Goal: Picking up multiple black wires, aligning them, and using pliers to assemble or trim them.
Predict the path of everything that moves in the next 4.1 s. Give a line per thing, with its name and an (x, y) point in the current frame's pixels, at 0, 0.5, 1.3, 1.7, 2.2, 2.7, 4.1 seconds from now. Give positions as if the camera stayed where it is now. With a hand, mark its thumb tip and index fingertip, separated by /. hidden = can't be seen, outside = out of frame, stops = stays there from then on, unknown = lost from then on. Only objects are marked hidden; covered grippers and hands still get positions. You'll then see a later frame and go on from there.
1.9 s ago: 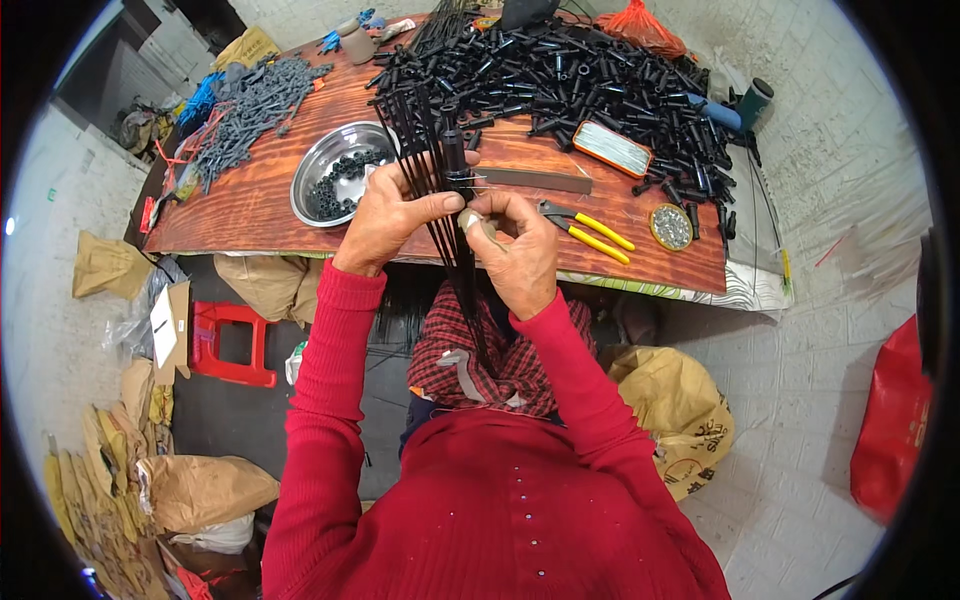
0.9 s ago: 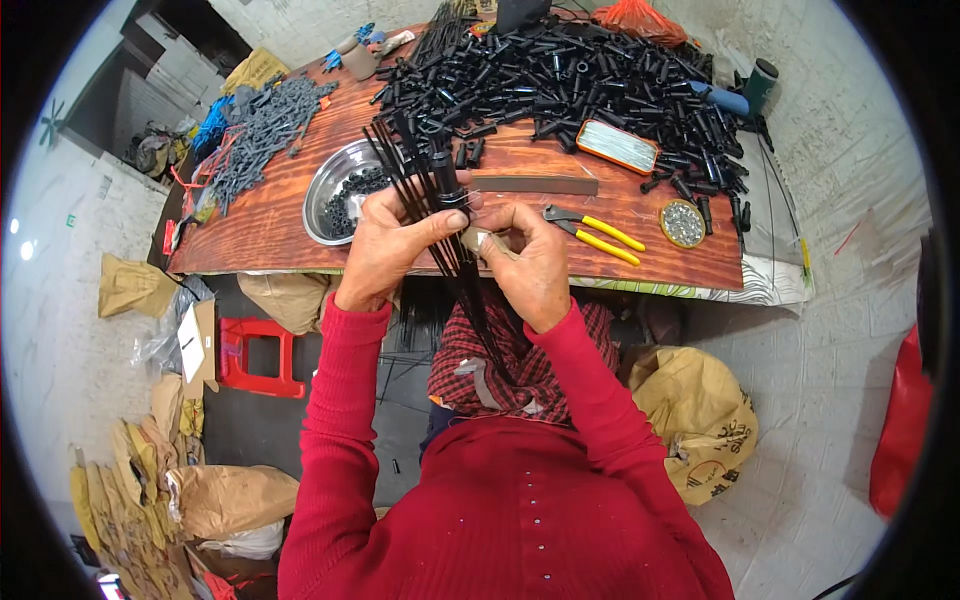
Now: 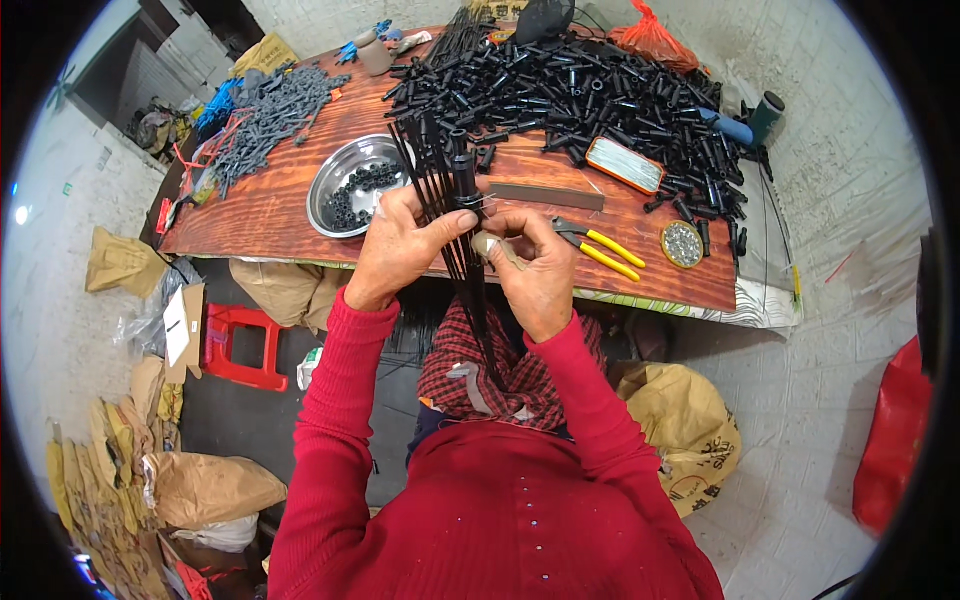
bundle of black wire ribs with plastic hub: (461, 237) (460, 232) (439, 239) (441, 238) (453, 243) (441, 240) (451, 247)
yellow-handled pliers: (594, 244) (594, 244) (594, 244) (594, 244) (594, 244) (594, 244) (556, 244)
left hand: (474, 217)/(479, 184) (475, 215)/(477, 173) (446, 226)/(449, 182) (454, 222)/(453, 183) (472, 225)/(468, 190) (453, 225)/(449, 185) (473, 238)/(471, 195)
right hand: (487, 243)/(493, 229) (491, 241)/(491, 214) (474, 253)/(475, 231) (485, 242)/(481, 210) (501, 228)/(494, 226) (556, 246)/(561, 235) (579, 276)/(558, 253)

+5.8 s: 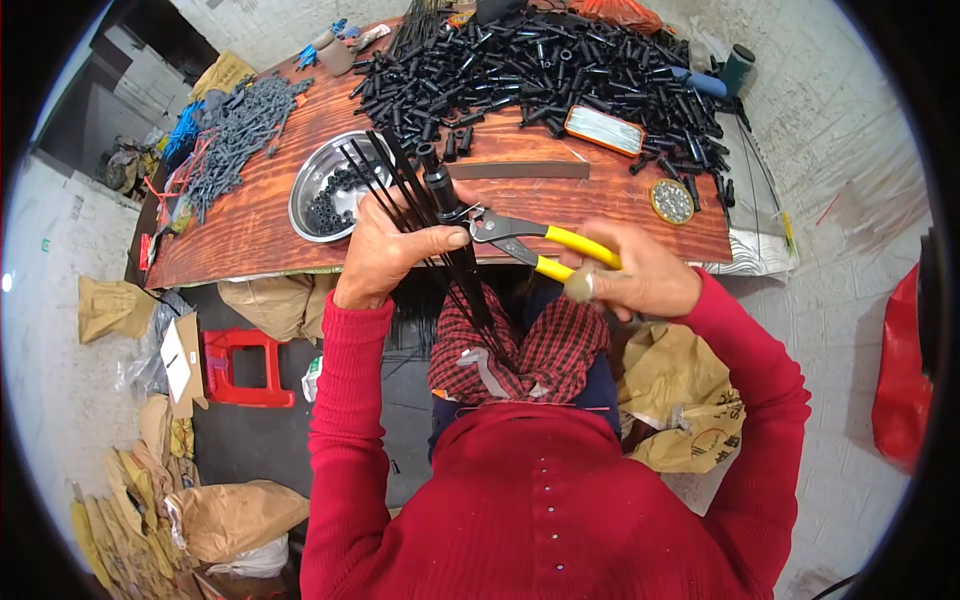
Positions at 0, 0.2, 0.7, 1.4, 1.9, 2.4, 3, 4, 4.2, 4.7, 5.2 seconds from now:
bundle of black wire ribs with plastic hub: (446, 243) (447, 243) (452, 249) (448, 247) (449, 245) (457, 256) (461, 253) (467, 248) (466, 248) (473, 248) (465, 235)
yellow-handled pliers: (545, 247) (546, 243) (558, 269) (547, 269) (554, 273) (566, 272) (564, 270) (580, 256) (578, 256) (582, 250) (558, 253)
left hand: (467, 239)/(466, 202) (469, 237)/(469, 200) (474, 255)/(483, 199) (469, 243)/(467, 214) (473, 249)/(475, 218) (483, 249)/(485, 216) (487, 255)/(491, 220) (488, 248)/(486, 219) (489, 248)/(487, 221) (496, 248)/(488, 219) (485, 225)/(482, 196)
right hand: (569, 271)/(578, 271) (579, 289)/(579, 213) (578, 239)/(557, 319) (572, 273)/(547, 294) (578, 250)/(569, 329) (588, 284)/(576, 315) (570, 287)/(582, 325) (590, 278)/(589, 295) (587, 278)/(588, 294) (596, 279)/(604, 292) (577, 285)/(575, 288)

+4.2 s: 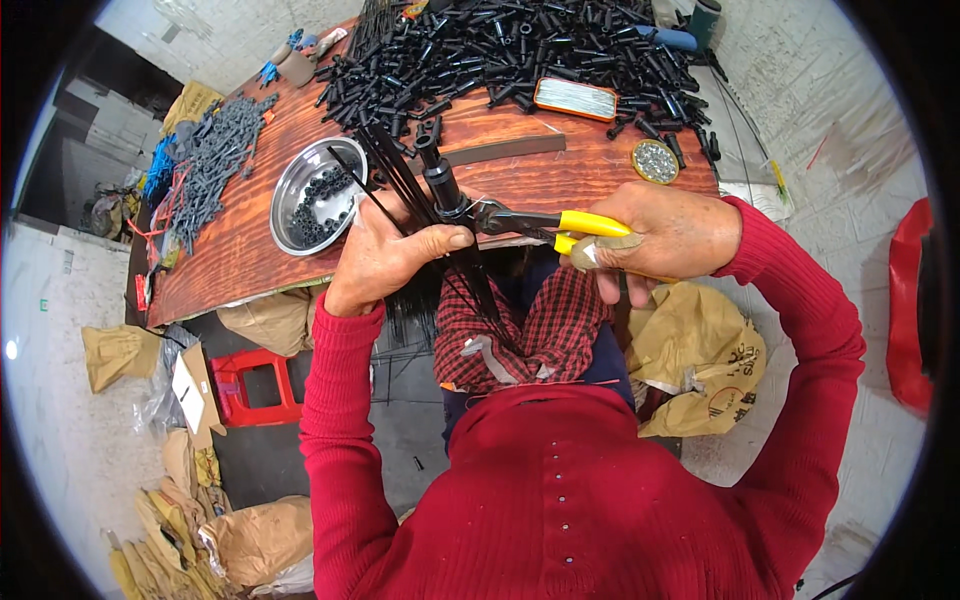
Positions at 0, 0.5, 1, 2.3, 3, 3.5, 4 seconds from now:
bundle of black wire ribs with plastic hub: (446, 240) (452, 238) (443, 226) (398, 241) (426, 230) (429, 231) (433, 227)
yellow-handled pliers: (562, 232) (565, 226) (541, 232) (438, 177) (500, 152) (500, 169) (541, 180)
left hand: (468, 237)/(463, 208) (476, 236)/(465, 206) (461, 213)/(456, 183) (394, 233)/(395, 187) (442, 205)/(428, 166) (447, 197)/(431, 166) (460, 200)/(445, 168)
right hand: (575, 255)/(580, 271) (584, 256)/(595, 267) (567, 263)/(565, 266) (412, 225)/(416, 205) (476, 201)/(459, 176) (489, 197)/(482, 197) (565, 190)/(524, 163)

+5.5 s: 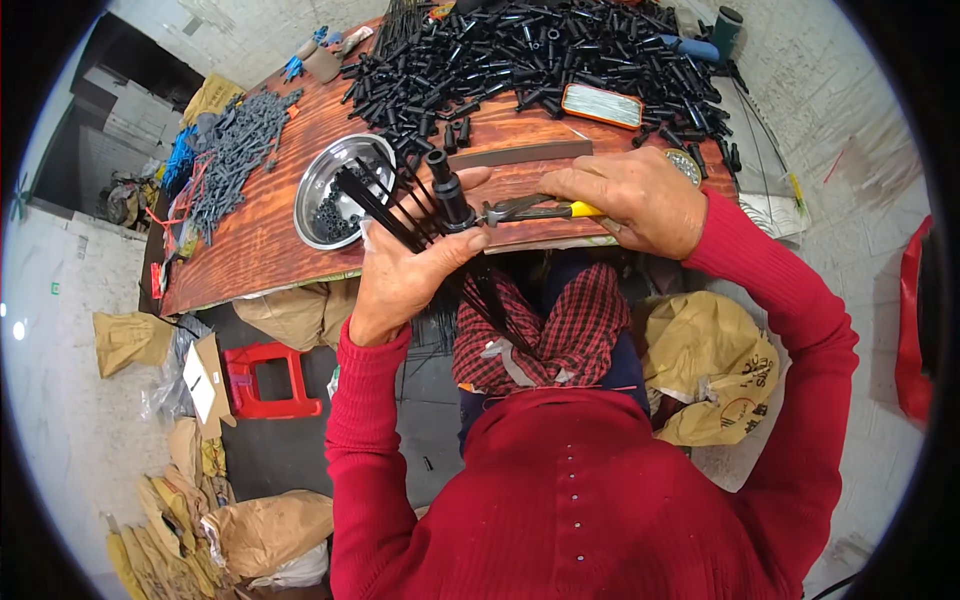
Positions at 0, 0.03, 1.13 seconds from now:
yellow-handled pliers: (570, 206) (569, 207) (568, 238)
right hand: (591, 212)/(551, 186) (591, 213)/(552, 187) (587, 220)/(590, 256)

